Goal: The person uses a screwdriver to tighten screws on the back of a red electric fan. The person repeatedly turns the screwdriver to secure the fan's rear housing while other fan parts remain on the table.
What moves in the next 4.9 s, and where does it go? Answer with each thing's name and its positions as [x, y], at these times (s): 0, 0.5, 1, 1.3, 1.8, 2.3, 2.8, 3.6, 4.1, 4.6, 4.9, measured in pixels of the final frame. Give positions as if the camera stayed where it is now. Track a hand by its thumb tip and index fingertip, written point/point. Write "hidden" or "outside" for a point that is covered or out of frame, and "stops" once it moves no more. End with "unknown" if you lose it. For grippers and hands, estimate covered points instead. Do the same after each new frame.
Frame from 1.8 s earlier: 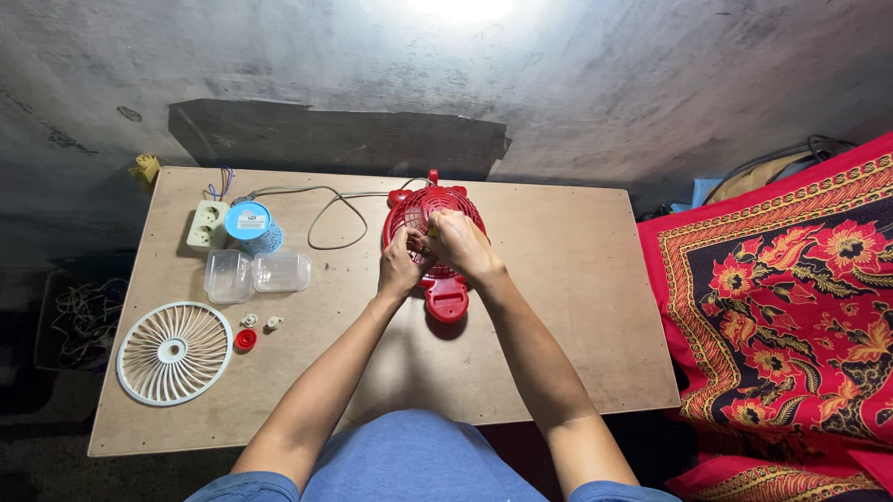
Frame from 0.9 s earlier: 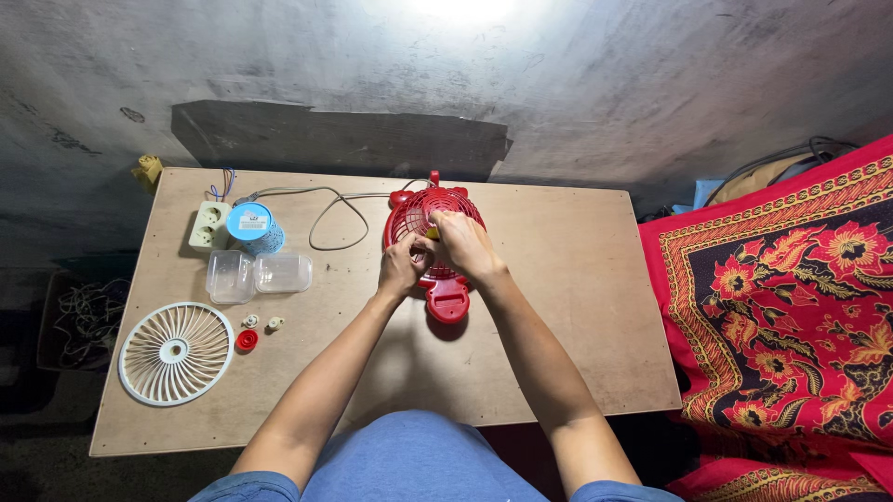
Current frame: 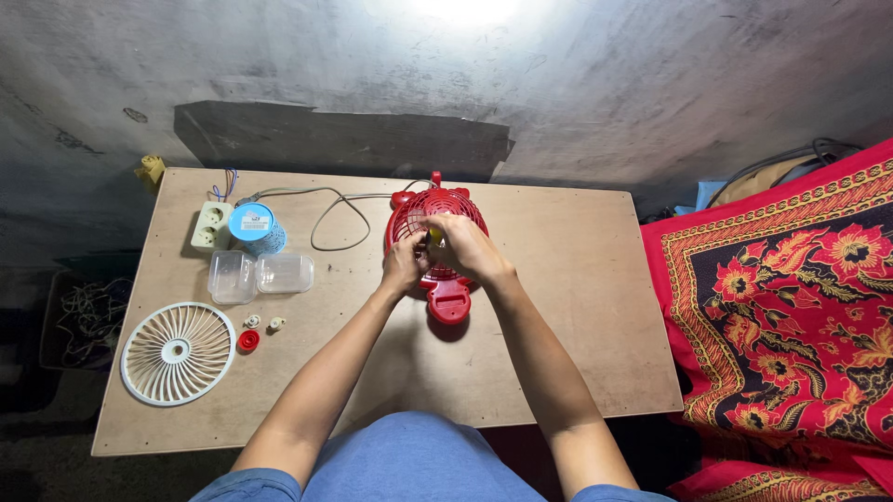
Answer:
right hand: [432, 250]/[420, 221] [421, 237]/[442, 232] [425, 243]/[432, 233] [423, 242]/[440, 229] [427, 242]/[440, 233] [430, 245]/[428, 231] [426, 247]/[425, 216] [430, 248]/[416, 227] [426, 230]/[434, 217] [436, 234]/[443, 218] [436, 236]/[443, 223]

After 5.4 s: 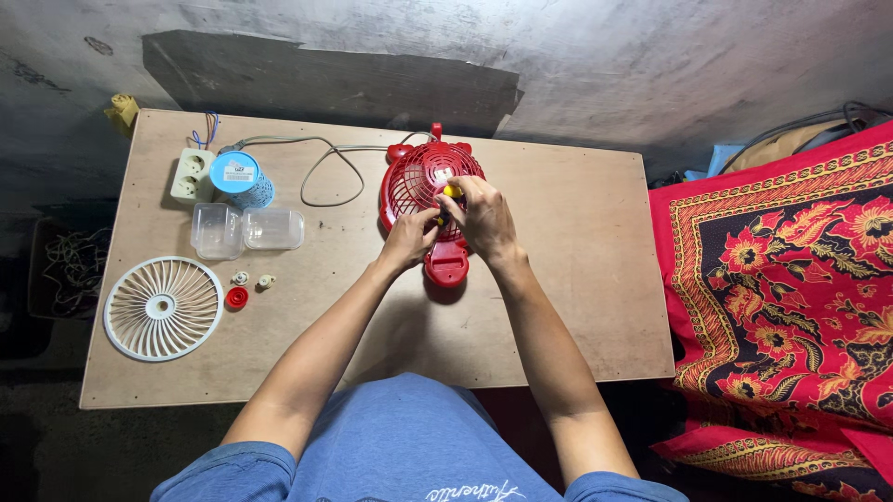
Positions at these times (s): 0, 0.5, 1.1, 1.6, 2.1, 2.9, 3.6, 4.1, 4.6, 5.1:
yellow-handled screwdriver: [446, 195] [448, 207] [448, 219] stops
left hand: [437, 227]/[442, 214] [437, 233]/[443, 221] [442, 229]/[437, 215] [451, 242]/[447, 207] [450, 237]/[443, 219] [451, 236]/[443, 220] [446, 237]/[443, 220] [457, 245]/[440, 205] [451, 237]/[451, 220] [440, 227]/[435, 214]
right hand: [441, 197]/[450, 180] [442, 221]/[436, 187] [431, 212]/[457, 210] [442, 223]/[448, 206] [445, 218]/[444, 191] [442, 224]/[441, 191] [435, 217]/[450, 197] [439, 219]/[458, 210] [447, 229]/[435, 199] [437, 216]/[463, 209]

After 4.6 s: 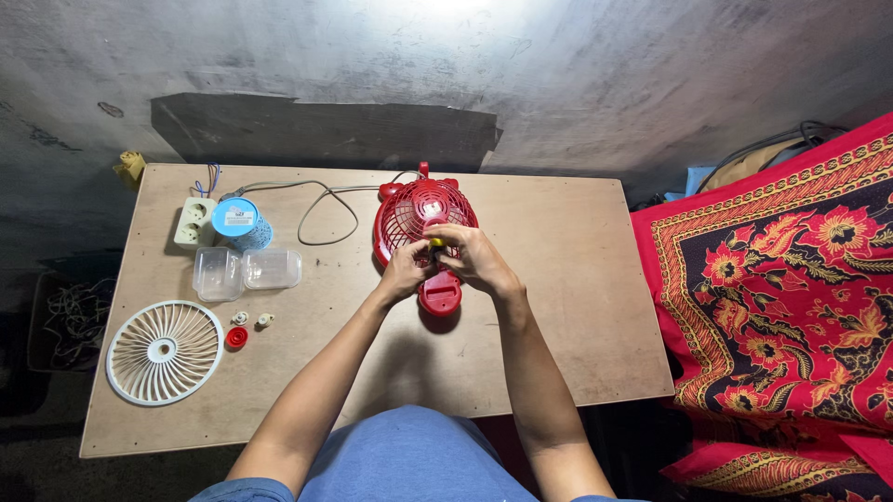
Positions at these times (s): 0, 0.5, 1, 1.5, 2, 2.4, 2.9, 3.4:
left hand: [442, 266]/[441, 250] [430, 257]/[425, 245] [442, 267]/[439, 247] [442, 266]/[440, 250] [450, 266]/[425, 238] [440, 263]/[432, 245] [444, 264]/[425, 239] [441, 268]/[434, 242]
right hand: [435, 259]/[423, 231] [425, 246]/[450, 238] [433, 252]/[430, 236] [433, 247]/[431, 224] [431, 249]/[445, 240] [434, 251]/[431, 223] [432, 252]/[444, 236] [435, 255]/[425, 234]

